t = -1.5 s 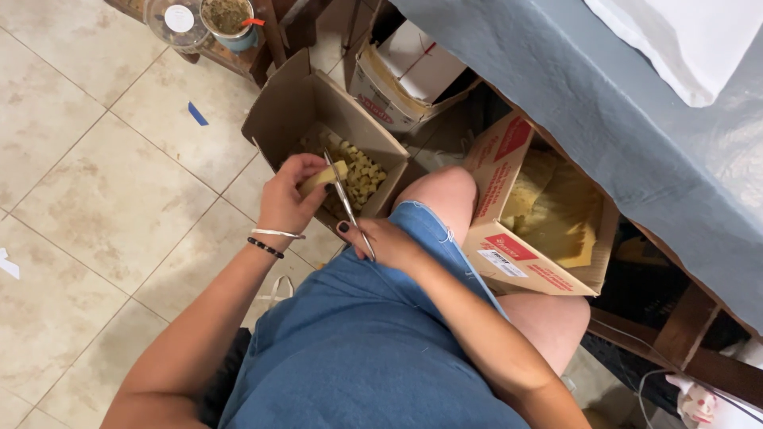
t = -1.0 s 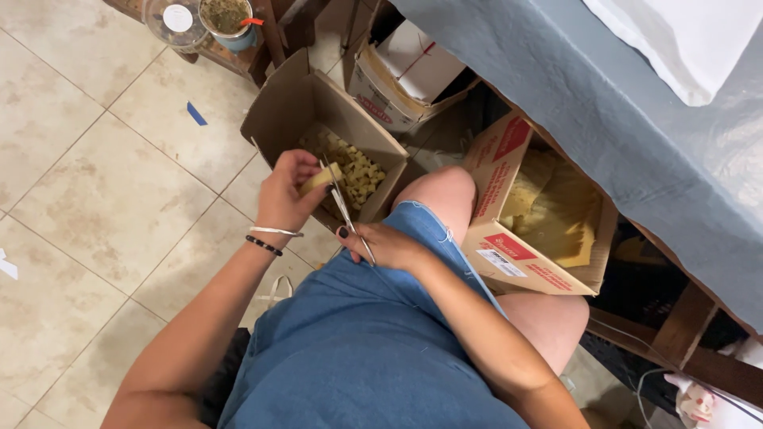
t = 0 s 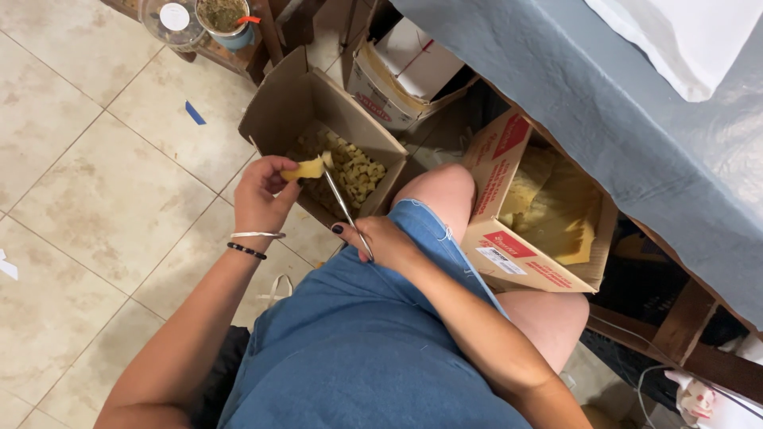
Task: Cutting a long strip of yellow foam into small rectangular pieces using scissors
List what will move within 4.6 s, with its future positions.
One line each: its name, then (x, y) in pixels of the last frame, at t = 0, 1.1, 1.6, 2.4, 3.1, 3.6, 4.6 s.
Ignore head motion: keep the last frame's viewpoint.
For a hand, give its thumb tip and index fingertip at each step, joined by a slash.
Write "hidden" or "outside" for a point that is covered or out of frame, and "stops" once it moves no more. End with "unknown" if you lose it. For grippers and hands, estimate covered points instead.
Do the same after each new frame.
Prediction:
metal scissors: (343, 210) (346, 205) (343, 209) (555, 333) (619, 372) (562, 334) (399, 154)
short yellow foam strip: (304, 170) (334, 175) (328, 177) hidden hidden hidden hidden
yellow foam sheet: (548, 206) (548, 206) (548, 206) (548, 206) (539, 213) (531, 218) (307, 161)
left hand: (297, 181)/(292, 165) (323, 186)/(324, 171) (324, 186)/(311, 177) (484, 200)/(496, 186) (498, 203)/(501, 206) (499, 221)/(512, 206) (258, 181)/(211, 120)
right hand: (335, 227)/(359, 253) (341, 225)/(357, 251) (337, 232)/(355, 254) (526, 358)/(532, 354) (575, 370)/(585, 379) (542, 364)/(541, 356) (369, 193)/(376, 185)

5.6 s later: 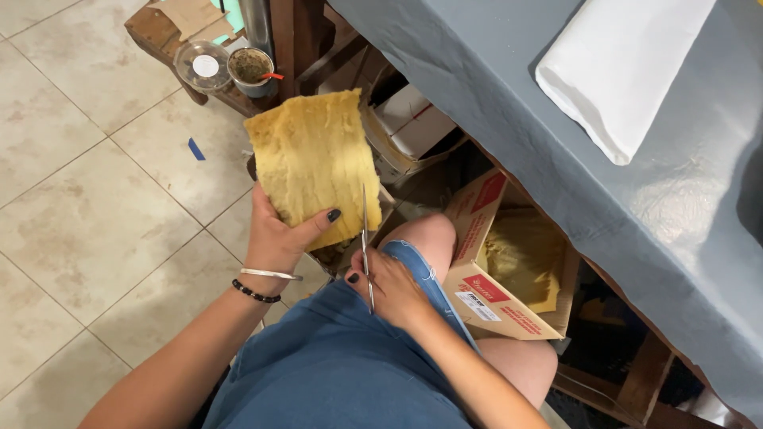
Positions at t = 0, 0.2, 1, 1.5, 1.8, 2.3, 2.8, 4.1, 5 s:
metal scissors: (365, 247) (363, 242) (362, 236) (354, 242) (359, 234) (355, 230) (350, 245) (558, 413) (493, 333)
yellow foam sheet: (314, 167) (308, 165) (317, 191) (306, 212) (321, 227) (322, 238) (312, 252) (574, 270) (519, 259)
long yellow foam strip: hidden hidden hidden hidden hidden hidden hidden (606, 314) (506, 244)
left hand: (342, 218)/(288, 177) (336, 211)/(281, 171) (332, 234)/(289, 194) (312, 168)/(313, 130) (323, 189)/(323, 165) (327, 199)/(327, 187) (312, 226)/(339, 208) (579, 324)/(588, 319) (452, 247)/(468, 244)
right hand: (345, 271)/(354, 270) (343, 271)/(354, 279) (344, 256)/(359, 278) (342, 272)/(359, 279) (350, 257)/(361, 265) (340, 251)/(356, 259) (337, 264)/(367, 271) (543, 426)/(523, 415) (495, 357)/(466, 362)

